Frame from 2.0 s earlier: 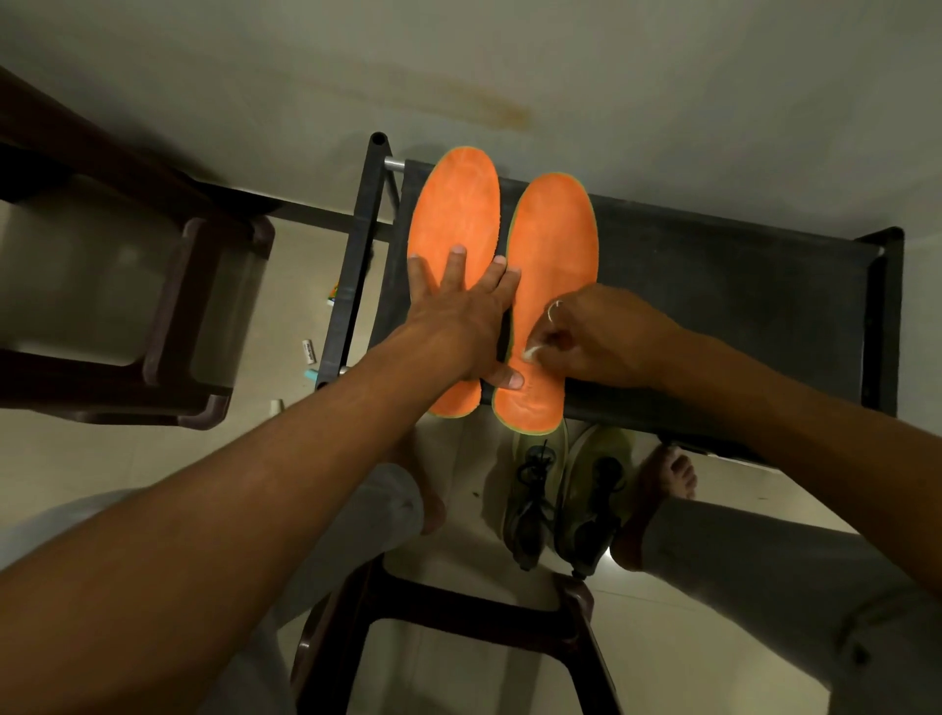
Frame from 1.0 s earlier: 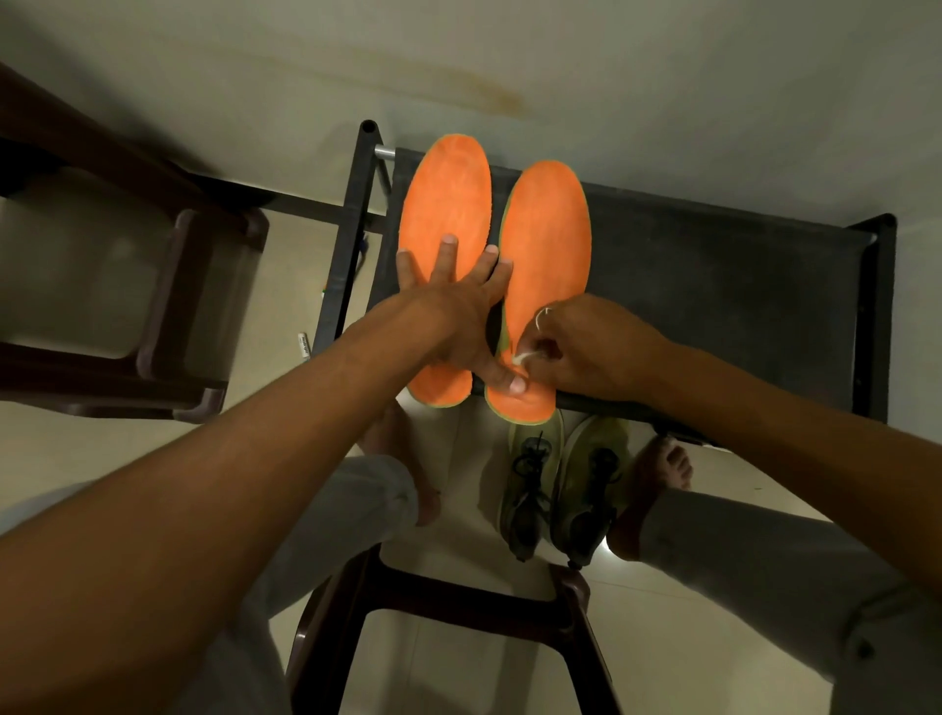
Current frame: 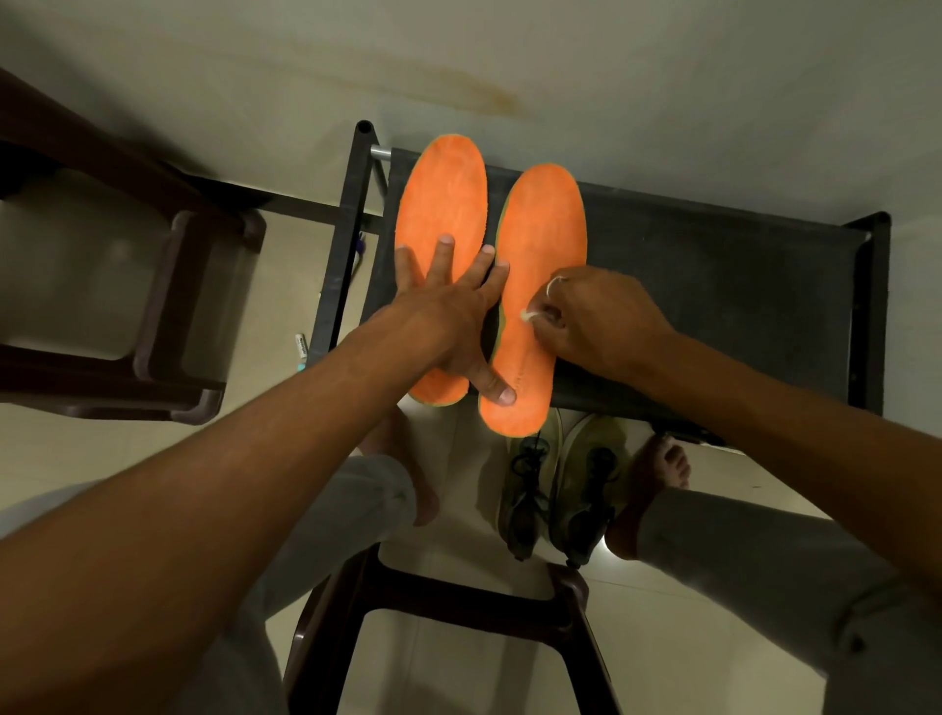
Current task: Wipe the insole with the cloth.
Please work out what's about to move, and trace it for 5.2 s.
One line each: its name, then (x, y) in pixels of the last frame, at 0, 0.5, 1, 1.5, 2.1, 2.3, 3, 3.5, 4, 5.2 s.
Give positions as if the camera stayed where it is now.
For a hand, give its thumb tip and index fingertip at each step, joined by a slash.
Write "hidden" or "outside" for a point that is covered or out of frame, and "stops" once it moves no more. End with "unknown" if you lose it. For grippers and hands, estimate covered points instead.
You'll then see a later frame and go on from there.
small white cloth: (528, 315) (520, 373) (519, 371) (537, 277) (553, 257) (527, 331) (525, 217) (520, 210) (542, 187) (534, 337)
left hand: (510, 399)/(502, 256) (508, 400)/(502, 257) (509, 401)/(503, 258) (509, 400)/(503, 256) (507, 400)/(504, 256) (508, 400)/(504, 257) (514, 352)/(505, 248) stops
right hand: (530, 313)/(537, 315) (523, 377)/(522, 377) (522, 363)/(521, 364) (542, 277)/(555, 280) (548, 272)/(568, 279) (528, 319)/(538, 321) (531, 218)/(546, 220) (520, 218)/(541, 225) (548, 187)/(561, 187) (535, 341)/(551, 347)

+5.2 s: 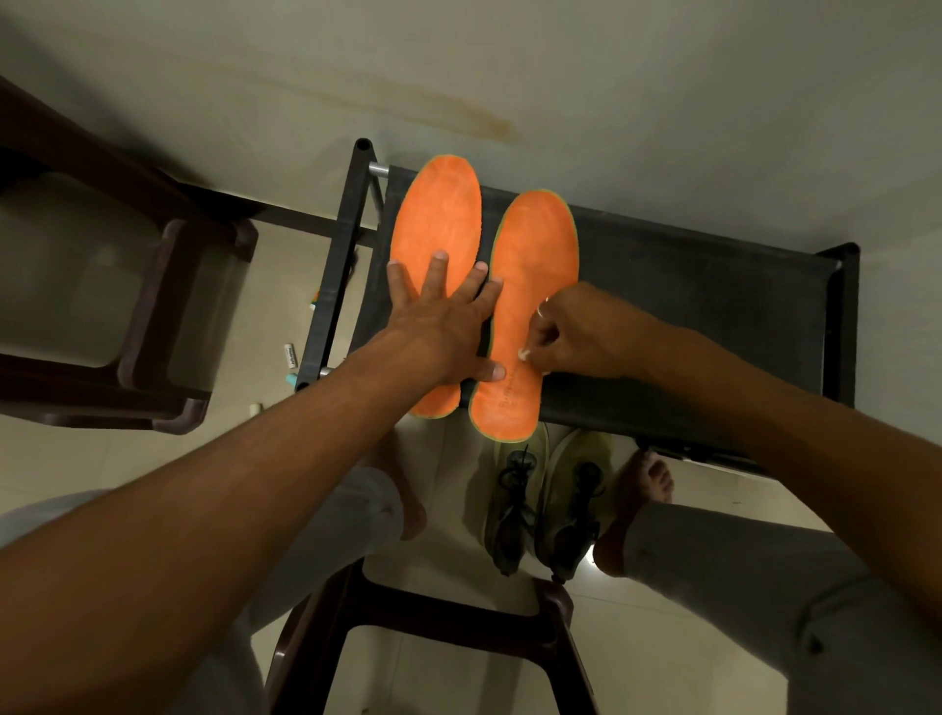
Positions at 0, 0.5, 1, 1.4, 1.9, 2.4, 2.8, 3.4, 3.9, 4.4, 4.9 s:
small white cloth: (524, 354) (513, 365) (500, 359) (491, 354) (497, 343) (516, 316) (528, 316) (514, 366) (508, 378) (541, 328) (519, 386)
orange insole: (523, 302) (524, 302) (527, 294) (530, 278) (529, 269) (520, 331) (520, 326) (529, 307) (537, 308) (533, 296) (543, 295)
left hand: (503, 368)/(497, 269) (504, 368)/(498, 269) (502, 372)/(497, 269) (505, 369)/(497, 271) (503, 371)/(496, 270) (491, 353)/(495, 282) (509, 291)/(501, 262) (512, 290)/(500, 264) (524, 317)/(510, 280) (518, 284)/(506, 265) (521, 325)/(500, 255)
right hand: (525, 358)/(541, 364) (516, 356)/(516, 355) (502, 353)/(497, 355) (493, 352)/(490, 358) (503, 322)/(501, 322) (516, 316)/(511, 316) (532, 317)/(540, 312) (519, 373)/(509, 365) (510, 381)/(507, 381) (539, 332)/(533, 320) (525, 376)/(524, 379)

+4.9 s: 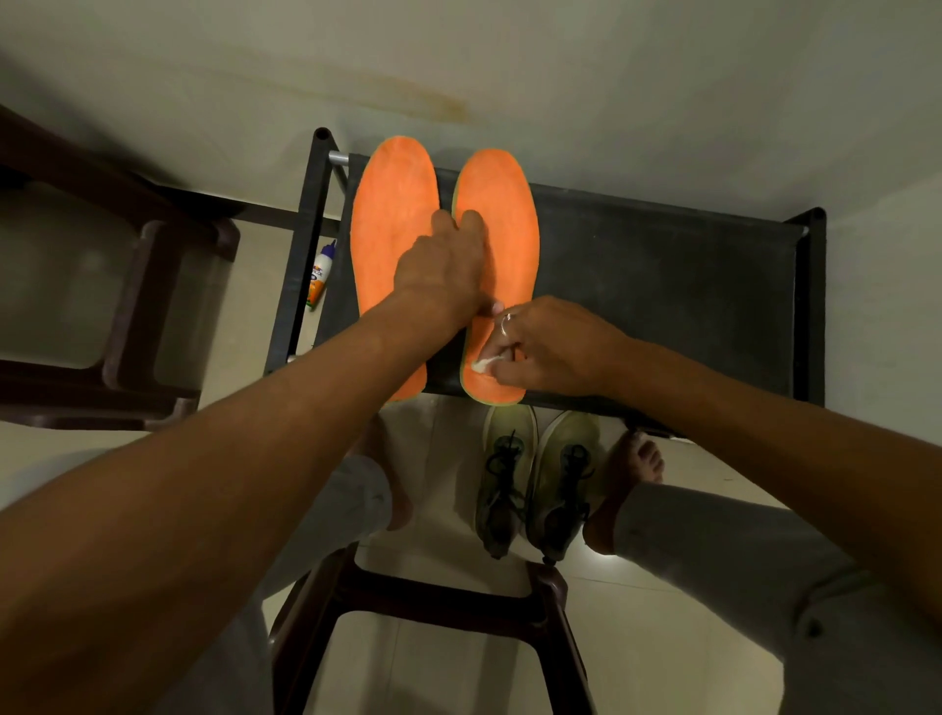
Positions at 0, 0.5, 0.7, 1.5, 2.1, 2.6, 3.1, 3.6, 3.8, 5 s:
small white cloth: (484, 364) (490, 368) (492, 343) (477, 364) (494, 348) (480, 372) (495, 367) (502, 378) (501, 374) (473, 386)
orange insole: (508, 274) (510, 278) (510, 281) (509, 289) (510, 288) (513, 287) (512, 287) (512, 287) (505, 292) (506, 294)
left hand: (487, 305)/(463, 236) (502, 301)/(526, 247) (499, 303)/(525, 247) (498, 302)/(525, 245) (499, 306)/(526, 246) (497, 305)/(526, 246) (498, 305)/(527, 246) (501, 311)/(528, 247) (485, 330)/(526, 249) (458, 355)/(523, 255)
right hand: (489, 353)/(490, 357) (493, 367)/(484, 369) (491, 343)/(500, 343) (481, 367)/(490, 373) (492, 353)/(496, 359) (487, 377)/(489, 378) (498, 376)/(504, 372) (514, 382)/(496, 381) (505, 370)/(484, 368) (482, 376)/(462, 381)

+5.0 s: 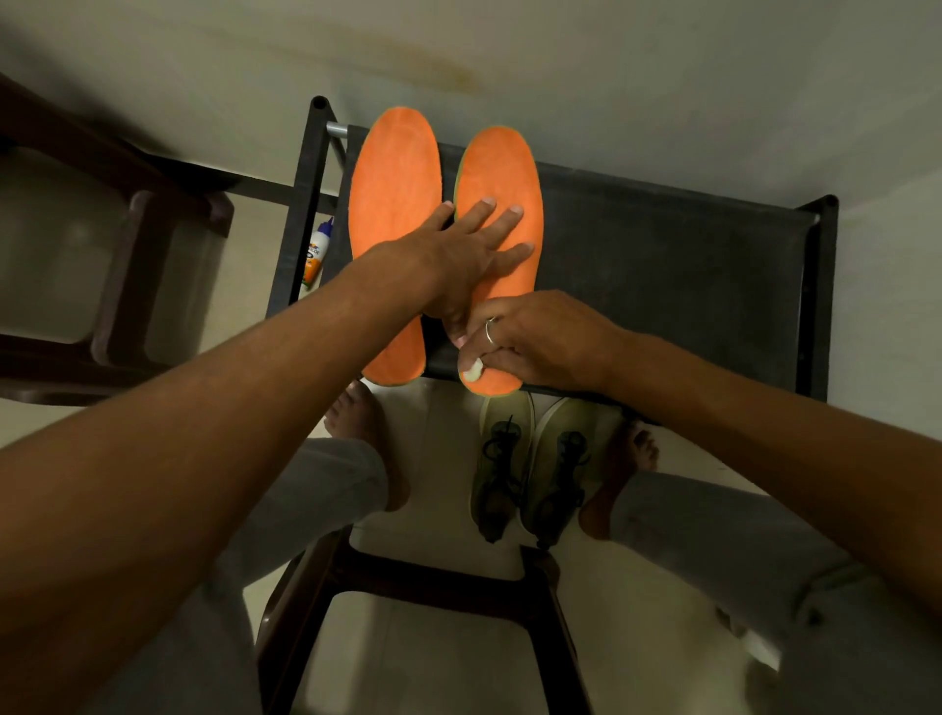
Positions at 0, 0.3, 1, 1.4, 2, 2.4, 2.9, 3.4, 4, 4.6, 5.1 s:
small white cloth: (474, 370) (498, 372) (471, 398) (493, 395) (469, 385) (475, 383) (471, 380) (469, 384) (507, 395) (507, 323) (488, 343)
right hand: (483, 359)/(463, 365) (500, 358)/(480, 365) (495, 395)/(498, 396) (501, 388)/(494, 383) (485, 374)/(480, 377) (488, 371)/(476, 375) (480, 367)/(468, 373) (487, 371)/(480, 379) (514, 383)/(520, 389) (515, 329)/(504, 329) (498, 336)/(492, 338)

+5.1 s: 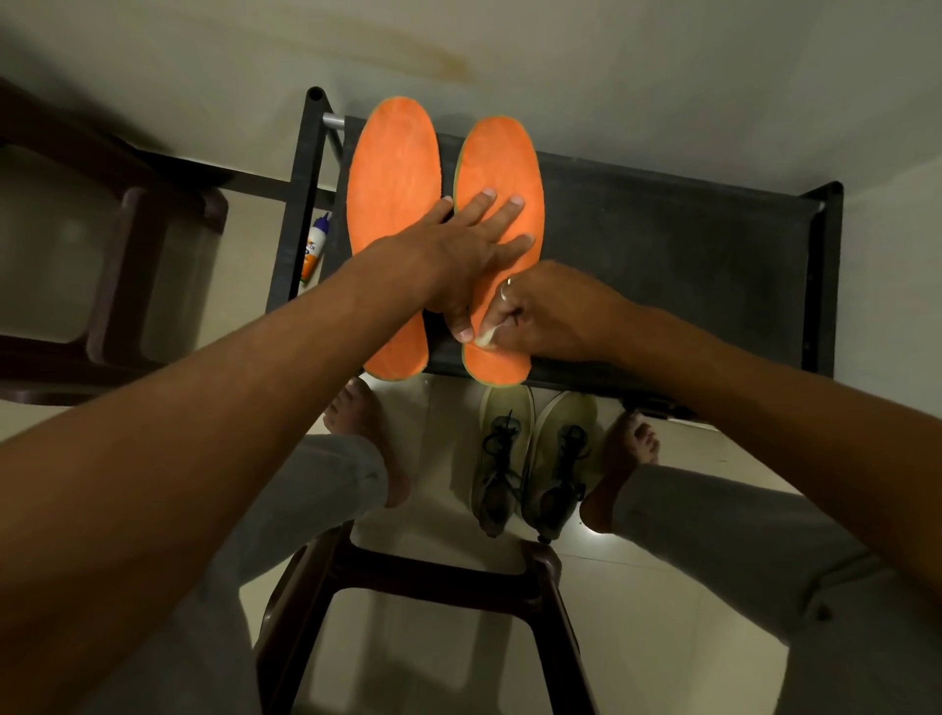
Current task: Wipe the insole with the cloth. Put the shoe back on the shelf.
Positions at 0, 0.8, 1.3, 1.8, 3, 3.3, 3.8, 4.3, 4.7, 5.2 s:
small white cloth: (486, 338) (511, 285) (506, 308) (488, 349) (490, 319) (489, 312) (488, 307) (487, 340) (495, 280) (348, 296)
orange insole: (511, 262) (496, 275) (498, 276) (505, 271) (502, 271) (497, 272) (494, 272) (505, 269) (486, 221) (486, 221)
left hand: (460, 334)/(526, 229) (458, 334)/(526, 228) (458, 334)/(526, 230) (460, 335)/(526, 231) (458, 334)/(524, 230) (461, 336)/(527, 231) (459, 334)/(525, 229) (460, 334)/(525, 230) (452, 307)/(495, 221) (307, 278)/(337, 212)
right hand: (496, 330)/(489, 332) (516, 283)/(520, 281) (507, 316)/(505, 315) (501, 344)/(495, 349) (497, 316)/(488, 318) (501, 302)/(488, 300) (494, 304)/(485, 304) (496, 334)/(485, 336) (488, 283)/(490, 288) (351, 284)/(333, 280)

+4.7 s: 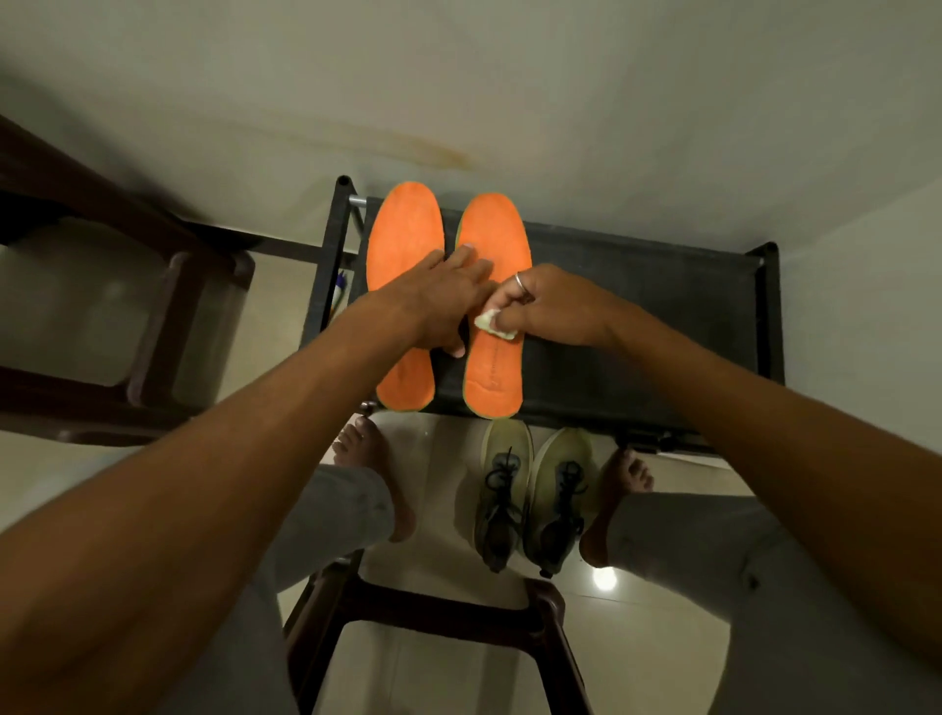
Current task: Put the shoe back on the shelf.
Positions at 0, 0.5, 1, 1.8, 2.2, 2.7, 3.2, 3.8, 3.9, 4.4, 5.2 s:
small white cloth: (493, 324) (379, 336) outside outside outside outside outside outside outside hidden hidden
left hand: (457, 347)/(492, 277) (346, 323)/(369, 273) outside outside outside outside outside (294, 303)/(344, 281) (359, 309)/(398, 286) (410, 336)/(425, 307) (435, 367)/(393, 302)
right hand: (487, 327)/(489, 331) (382, 327)/(368, 324) (10, 295)/outside outside outside outside outside (396, 322)/(347, 293) (450, 325)/(402, 298) (506, 339)/(480, 317) (494, 347)/(523, 295)

